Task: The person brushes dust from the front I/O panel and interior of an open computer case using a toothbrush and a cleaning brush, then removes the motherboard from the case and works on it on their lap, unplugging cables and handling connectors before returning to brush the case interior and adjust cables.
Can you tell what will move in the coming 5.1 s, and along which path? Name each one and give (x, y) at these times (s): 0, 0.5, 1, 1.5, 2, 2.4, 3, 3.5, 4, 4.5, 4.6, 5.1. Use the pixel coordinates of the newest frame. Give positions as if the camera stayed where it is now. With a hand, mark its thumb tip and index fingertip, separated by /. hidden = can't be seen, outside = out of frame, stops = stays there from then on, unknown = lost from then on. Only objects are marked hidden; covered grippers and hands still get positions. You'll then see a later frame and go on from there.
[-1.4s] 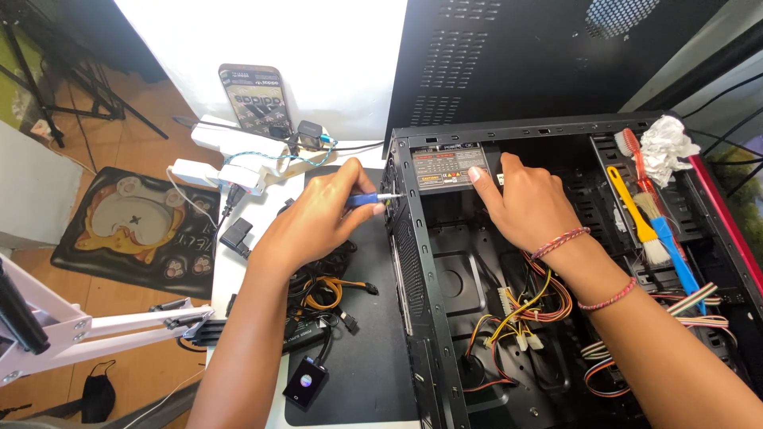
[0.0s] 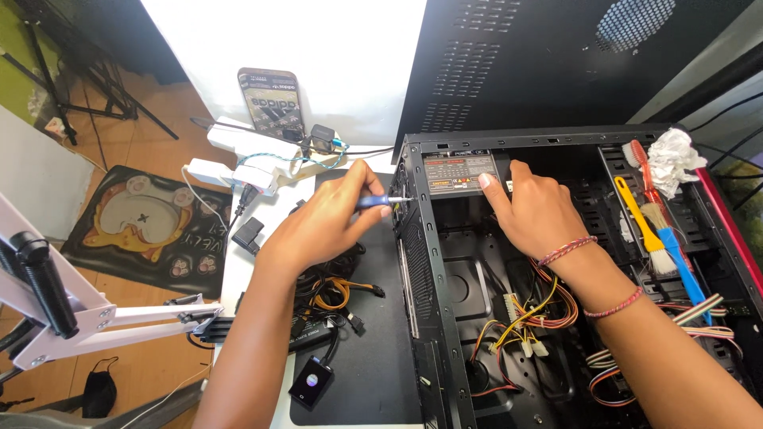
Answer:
left hand: (387, 211)/(371, 191) (398, 211)/(376, 199) (389, 195)/(365, 200) (393, 205)/(375, 195) (390, 215)/(370, 197) (391, 200)/(374, 206) (391, 198)/(365, 205) (395, 214)/(370, 196) (398, 195)/(380, 201) (394, 201)/(376, 197) (391, 199)/(378, 193) (411, 217)/(401, 193)

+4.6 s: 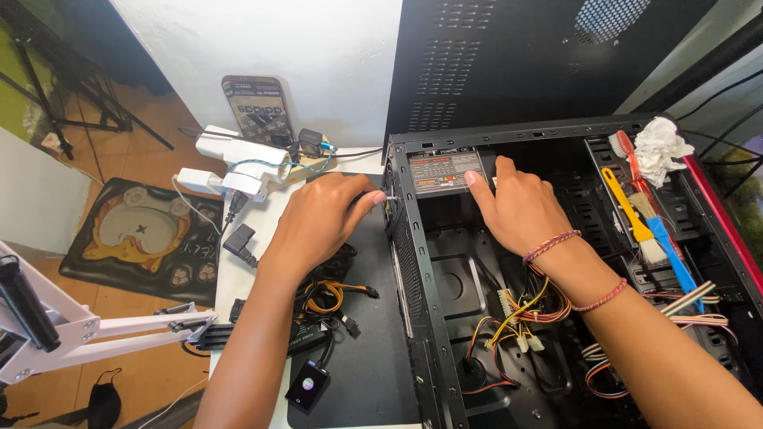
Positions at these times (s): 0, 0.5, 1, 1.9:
small blue-handled screwdriver: (371, 199) (371, 210) (370, 210) (482, 257)
left hand: (380, 197)/(368, 191) (401, 214)/(390, 191) (396, 208)/(388, 197) (518, 253)/(508, 243)
right hand: (471, 175)/(499, 180) (470, 175)/(500, 181) (472, 175)/(501, 181) (518, 242)/(508, 251)

